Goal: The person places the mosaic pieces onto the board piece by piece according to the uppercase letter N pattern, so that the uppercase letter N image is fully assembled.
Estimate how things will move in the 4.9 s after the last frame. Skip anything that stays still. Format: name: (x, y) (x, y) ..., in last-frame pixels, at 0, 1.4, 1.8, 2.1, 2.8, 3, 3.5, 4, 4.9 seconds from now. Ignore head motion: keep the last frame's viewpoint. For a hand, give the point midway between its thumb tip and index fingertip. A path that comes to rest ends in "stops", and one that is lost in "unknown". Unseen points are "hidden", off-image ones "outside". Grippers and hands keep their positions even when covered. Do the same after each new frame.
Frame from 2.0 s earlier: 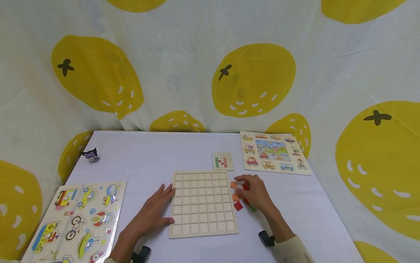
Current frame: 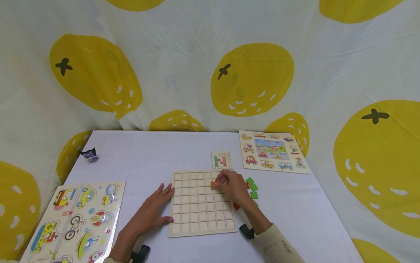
orange square tile: hidden hidden hidden hidden (235, 196) (235, 196) (236, 196) (229, 193) (213, 197)
right hand: (219, 184) (213, 189) (215, 190) (223, 186) (241, 196) (240, 197) (239, 197) (234, 192) (219, 197)

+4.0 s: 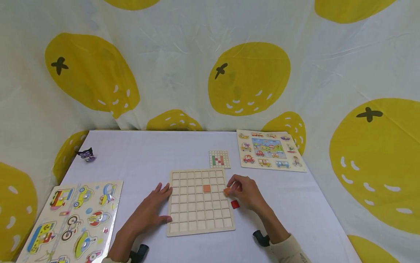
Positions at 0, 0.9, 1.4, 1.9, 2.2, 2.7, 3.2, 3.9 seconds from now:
orange square tile: (227, 191) (211, 196) stops
right hand: (232, 190) (217, 195) (213, 196) (215, 196) (225, 193) (242, 192) stops

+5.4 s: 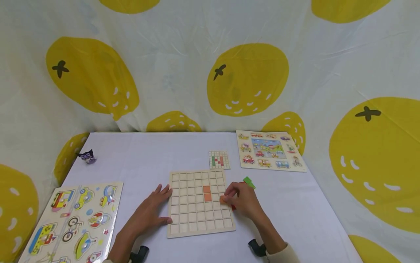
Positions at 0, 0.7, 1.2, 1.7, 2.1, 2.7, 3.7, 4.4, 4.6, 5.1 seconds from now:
orange square tile: (223, 199) (209, 204) stops
red square tile: (234, 207) hidden hidden hidden (234, 205) (235, 204) (218, 208) (209, 214) stops
right hand: (228, 199) (215, 204) (213, 206) (227, 199) (239, 202) (238, 207) (223, 207) (215, 213) (214, 216) (224, 207)

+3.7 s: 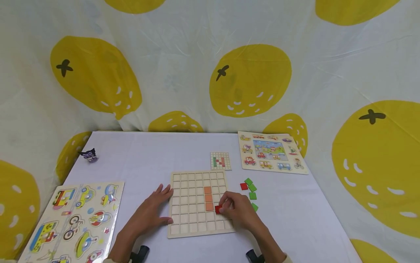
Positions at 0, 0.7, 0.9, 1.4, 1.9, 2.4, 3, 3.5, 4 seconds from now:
red square tile: (219, 209) (210, 215) stops
red square tile: (245, 206) (245, 206) (245, 206) (244, 206) (243, 206) (242, 205) (236, 204) (218, 205) (206, 207)
right hand: (224, 208) (216, 214) (215, 217) (225, 208) (246, 203) (246, 207) (239, 205) (223, 204) (210, 207)

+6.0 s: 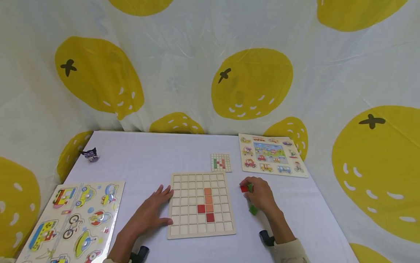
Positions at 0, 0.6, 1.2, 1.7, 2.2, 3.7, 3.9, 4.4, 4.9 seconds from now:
red square tile: (243, 188) (243, 192) (227, 196) (211, 199) (198, 201) (192, 201) stops
right hand: (247, 191) (244, 196) (231, 195) (216, 197) (202, 199) (206, 194) (216, 190) (239, 184) (252, 183)

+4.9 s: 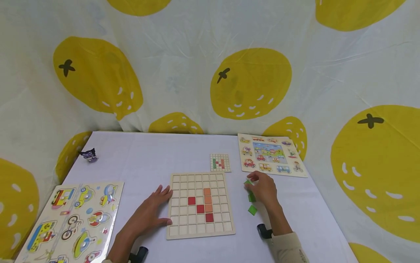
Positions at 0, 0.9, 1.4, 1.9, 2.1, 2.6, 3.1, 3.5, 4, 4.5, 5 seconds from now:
green square tile: (247, 183) (246, 184) (233, 185) (218, 189) (211, 191) (198, 190) (187, 191) (183, 194) stops
right hand: (251, 183) (249, 185) (237, 185) (223, 188) (216, 189) (202, 189) (191, 190) (188, 192) (192, 192) (211, 191) (238, 190)

